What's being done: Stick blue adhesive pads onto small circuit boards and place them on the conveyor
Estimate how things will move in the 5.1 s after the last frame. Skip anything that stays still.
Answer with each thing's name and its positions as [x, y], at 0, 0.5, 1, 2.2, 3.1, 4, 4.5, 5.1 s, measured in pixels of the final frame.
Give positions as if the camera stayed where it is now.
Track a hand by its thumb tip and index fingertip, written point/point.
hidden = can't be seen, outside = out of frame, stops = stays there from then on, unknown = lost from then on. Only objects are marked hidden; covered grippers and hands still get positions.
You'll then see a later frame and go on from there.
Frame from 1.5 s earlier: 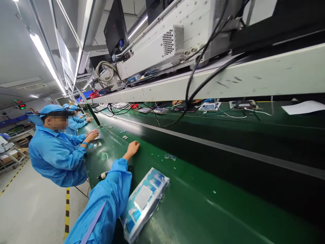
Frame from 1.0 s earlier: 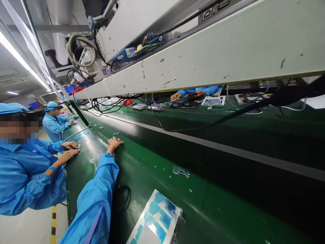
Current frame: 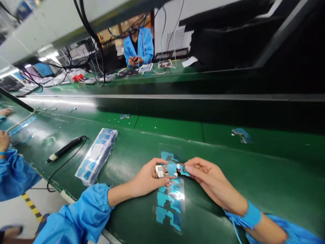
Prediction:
small circuit board: [166, 171] [171, 169] [170, 170] [170, 169] [171, 167] stops
right hand: [186, 166]/[185, 168] [181, 168]/[182, 170] [180, 169]/[183, 172] [181, 171]/[182, 173] [180, 167]/[179, 171] stops

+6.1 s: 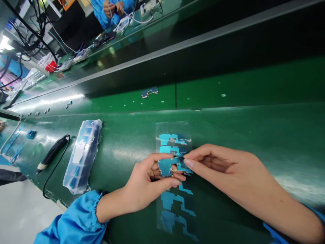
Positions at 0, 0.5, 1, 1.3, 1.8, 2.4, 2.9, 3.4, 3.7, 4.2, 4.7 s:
small circuit board: hidden [188, 176] hidden hidden hidden [174, 180] [149, 183] [139, 197] [136, 198] [128, 205] [141, 194]
blue adhesive pad: hidden [188, 175] hidden hidden hidden [174, 180] [149, 182] [139, 195] [136, 197] [128, 204] [141, 193]
left hand: [183, 186]/[173, 158] [183, 184]/[173, 158] [167, 165]/[172, 159] [167, 164]/[172, 159] [167, 163]/[171, 158] [168, 162]/[170, 157] [166, 160]/[167, 155] [152, 155]/[166, 155] [145, 153]/[171, 157] [130, 154]/[170, 161] [169, 171]/[176, 163]
right hand: [185, 161]/[185, 167] [186, 160]/[183, 164] [187, 160]/[186, 165] [187, 160]/[186, 164] [187, 159]/[185, 160] [185, 166]/[176, 145] [188, 155]/[178, 146] [178, 165]/[175, 157] [178, 167]/[175, 157] [177, 169]/[174, 158] [180, 166]/[177, 160]

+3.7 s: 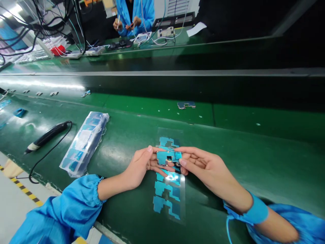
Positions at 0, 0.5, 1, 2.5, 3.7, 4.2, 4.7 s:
small circuit board: [169, 158] [169, 158] [170, 157] [214, 115] stops
blue adhesive pad: [169, 157] [169, 158] [170, 156] [214, 115] stops
clear backing sheet of blue pads: [169, 178] [169, 178] [169, 178] [164, 185] [155, 199] [160, 197] [166, 186]
blue adhesive pad: [168, 142] [168, 142] [168, 142] [168, 142] [163, 159] [167, 159] [171, 156]
left hand: [155, 145]/[169, 153] [144, 143]/[168, 157] [171, 160]/[173, 158] [164, 168]/[160, 137] [165, 165]/[160, 141] [166, 170]/[159, 141] [158, 157]/[156, 140]
right hand: [176, 160]/[173, 154] [176, 160]/[172, 154] [177, 159]/[174, 156] [162, 167]/[165, 141] [174, 161]/[172, 160] [177, 158]/[177, 163] [181, 156]/[181, 156]

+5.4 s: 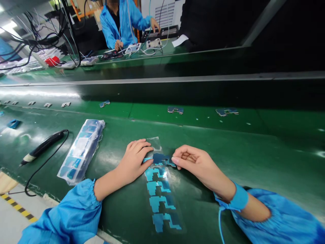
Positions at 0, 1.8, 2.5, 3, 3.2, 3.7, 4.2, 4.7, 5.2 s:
clear backing sheet of blue pads: [161, 186] [152, 176] stops
small circuit board: [66, 104] [104, 122] [173, 172] [172, 167] [172, 167] [172, 166] [174, 165] stops
blue adhesive pad: [164, 160] [171, 147] [178, 174] stops
left hand: [150, 159]/[153, 151] [109, 118]/[108, 121] [173, 188]/[173, 166] stops
right hand: [170, 158]/[173, 160] [178, 147]/[178, 153] [184, 172]/[188, 174] [183, 171]/[185, 173] stops

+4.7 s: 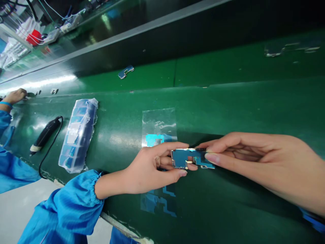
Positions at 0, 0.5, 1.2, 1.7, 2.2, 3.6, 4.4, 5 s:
left hand: [190, 178]/[188, 147] [190, 178]/[188, 148] [190, 180]/[186, 144] [188, 178]/[187, 147] [188, 179]/[188, 148] [191, 184]/[189, 149] [180, 157]/[191, 150] [180, 156]/[189, 146]
right hand: [201, 157]/[206, 158] [202, 155]/[204, 157] [200, 153]/[201, 158] [200, 151]/[199, 159] [201, 154]/[201, 159] [198, 154]/[201, 161] [197, 154]/[199, 162] [201, 155]/[203, 164]

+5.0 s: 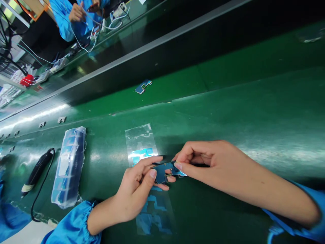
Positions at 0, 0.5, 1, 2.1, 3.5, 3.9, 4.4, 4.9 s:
small circuit board: [168, 171] [168, 171] [167, 171] [166, 171] [164, 176] [164, 179] [164, 174] [162, 173]
blue adhesive pad: [168, 171] [168, 171] [167, 170] [166, 171] [164, 175] [164, 178] [164, 173] [162, 172]
left hand: [158, 170]/[165, 159] [157, 169]/[164, 160] [157, 170]/[165, 160] [158, 171]/[164, 160] [170, 179]/[163, 175] [166, 175]/[164, 178] [166, 174]/[164, 168] [163, 172]/[162, 166]
right hand: [175, 165]/[180, 173] [175, 164]/[178, 172] [175, 165]/[176, 171] [175, 163]/[179, 171] [166, 175]/[168, 184] [167, 176]/[169, 187] [165, 165]/[161, 166] [166, 175]/[161, 164]

